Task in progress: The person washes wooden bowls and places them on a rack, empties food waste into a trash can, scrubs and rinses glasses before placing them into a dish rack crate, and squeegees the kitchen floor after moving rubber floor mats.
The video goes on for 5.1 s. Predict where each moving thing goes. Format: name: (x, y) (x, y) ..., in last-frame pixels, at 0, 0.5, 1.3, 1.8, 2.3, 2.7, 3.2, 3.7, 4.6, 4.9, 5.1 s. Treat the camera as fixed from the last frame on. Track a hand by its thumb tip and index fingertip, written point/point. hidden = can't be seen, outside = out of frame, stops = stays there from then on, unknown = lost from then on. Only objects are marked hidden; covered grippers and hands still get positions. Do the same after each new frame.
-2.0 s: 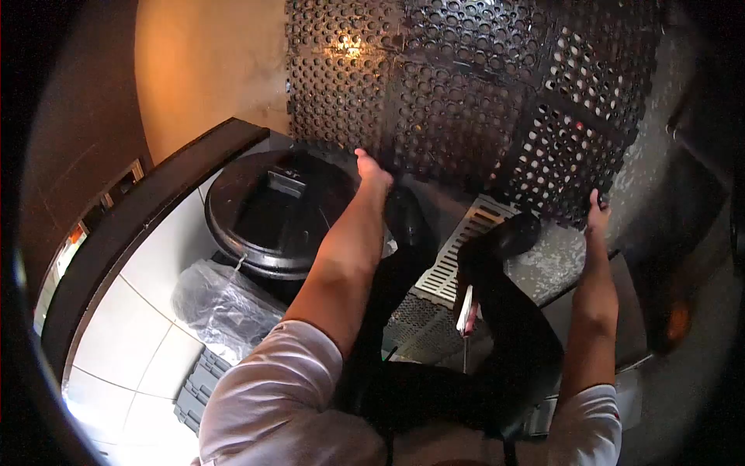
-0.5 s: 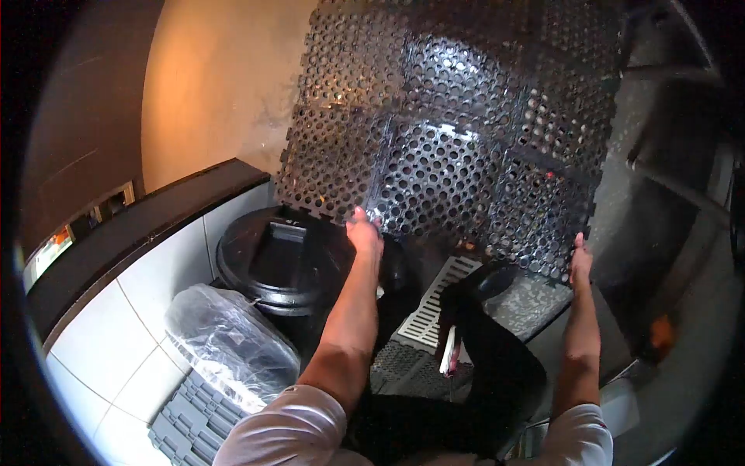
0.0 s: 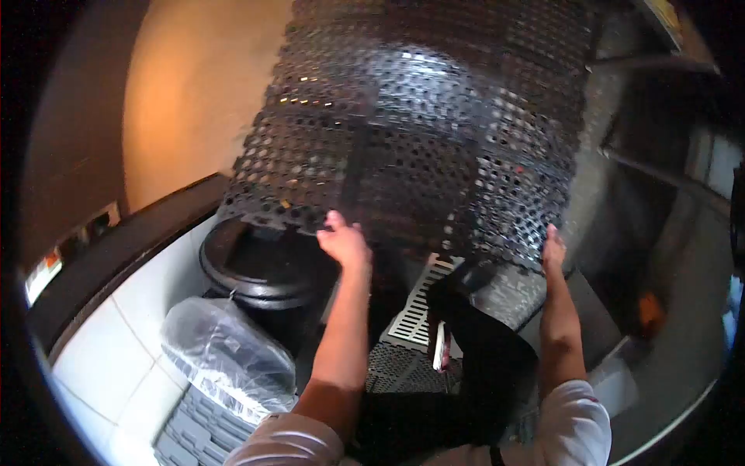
black perforated rubber floor mat: (425, 111) (420, 109) (430, 74) stops
metal-handled floor broom: (441, 347) (441, 347) (441, 347) (441, 347) (441, 347) (441, 347) (441, 347) (441, 347) (441, 347) (441, 347) outside
left hand: (330, 212)/(334, 222) (289, 186)/(294, 194) (350, 249)/(315, 239) (244, 360)/(204, 306) unknown
right hand: (549, 225)/(551, 236) (516, 230)/(513, 248) (499, 287)/(520, 279) (573, 408)/(563, 408) unknown

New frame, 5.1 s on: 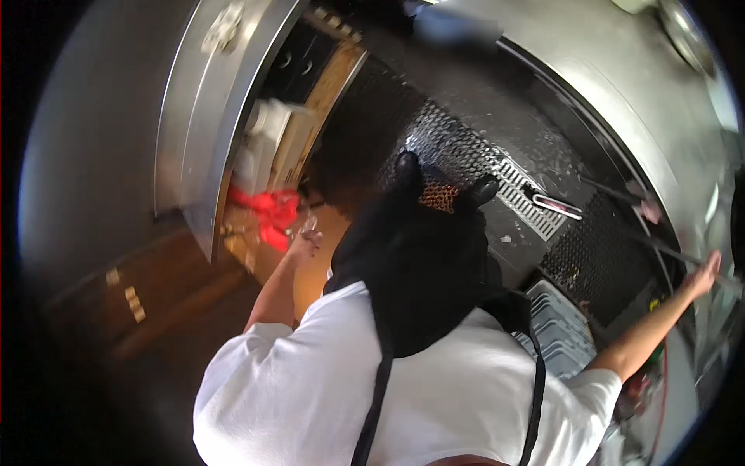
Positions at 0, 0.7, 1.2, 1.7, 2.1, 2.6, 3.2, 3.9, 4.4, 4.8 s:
metal-handled floor broom: (658, 246) (628, 239) (526, 197) (440, 136) (469, 139) (465, 216) (511, 201) (475, 63) (495, 118) (508, 174)
left hand: (318, 234)/(318, 238) (393, 165)/(383, 149) (501, 193)/(495, 178) (406, 123)/(404, 114) (441, 107)/(423, 111) (466, 195)/(448, 180) (508, 177)/(507, 177) (475, 52)/(465, 41) (519, 98)/(512, 93) (510, 153)/(509, 148)
right hand: (717, 254)/(715, 251) (712, 277)/(689, 284) unknown

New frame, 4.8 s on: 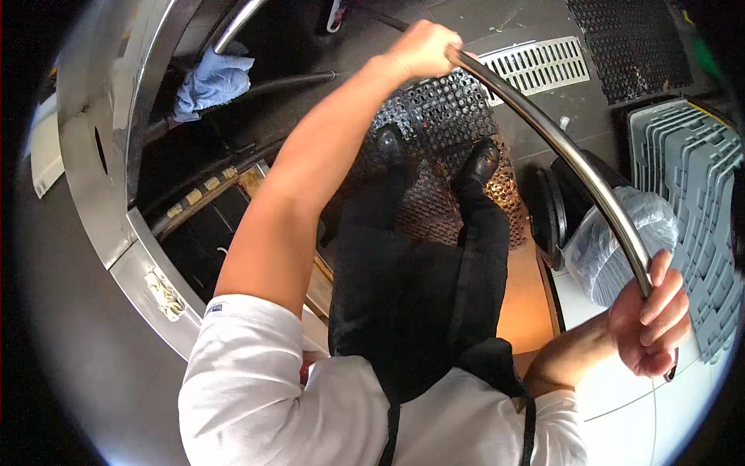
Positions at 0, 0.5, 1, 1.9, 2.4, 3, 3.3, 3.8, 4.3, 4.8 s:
metal-handled floor broom: (495, 82) (388, 26) (408, 35) (347, 68) (249, 152) (260, 320) (439, 464) outside outside (97, 354)
left hand: (461, 59)/(452, 56) outside outside (342, 30)/(337, 17) (356, 78)/(367, 75) (384, 121)/(381, 109) (501, 108)/(511, 97) (433, 289)/(409, 278) (205, 361)/(180, 355) (114, 238)/(118, 247)
right hand: (662, 374)/(651, 358) (567, 163)/(561, 145) (541, 243)/(547, 225) (384, 241)/(407, 209) unknown

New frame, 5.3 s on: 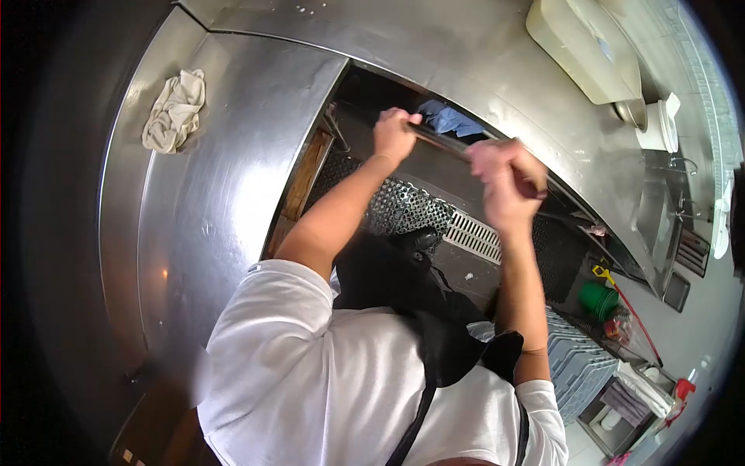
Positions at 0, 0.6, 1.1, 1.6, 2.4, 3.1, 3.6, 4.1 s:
metal-handled floor broom: (436, 136) (501, 210) (568, 290) (583, 292) (613, 325) (620, 353) (586, 400) (540, 429)
left hand: (417, 117)/(406, 122) (480, 194)/(465, 198) (526, 257)/(530, 253) (547, 260)/(550, 262) (577, 315)/(576, 311) (600, 363)/(611, 350) (498, 205)/(498, 192) (526, 246)/(526, 239)
right hand: (485, 153)/(486, 171) (640, 251)/(635, 264) (641, 376)/(637, 374) (633, 332)/(623, 340) (658, 374)/(651, 376) (648, 376)/(644, 381) (611, 427)/(606, 426) (550, 451)/outside

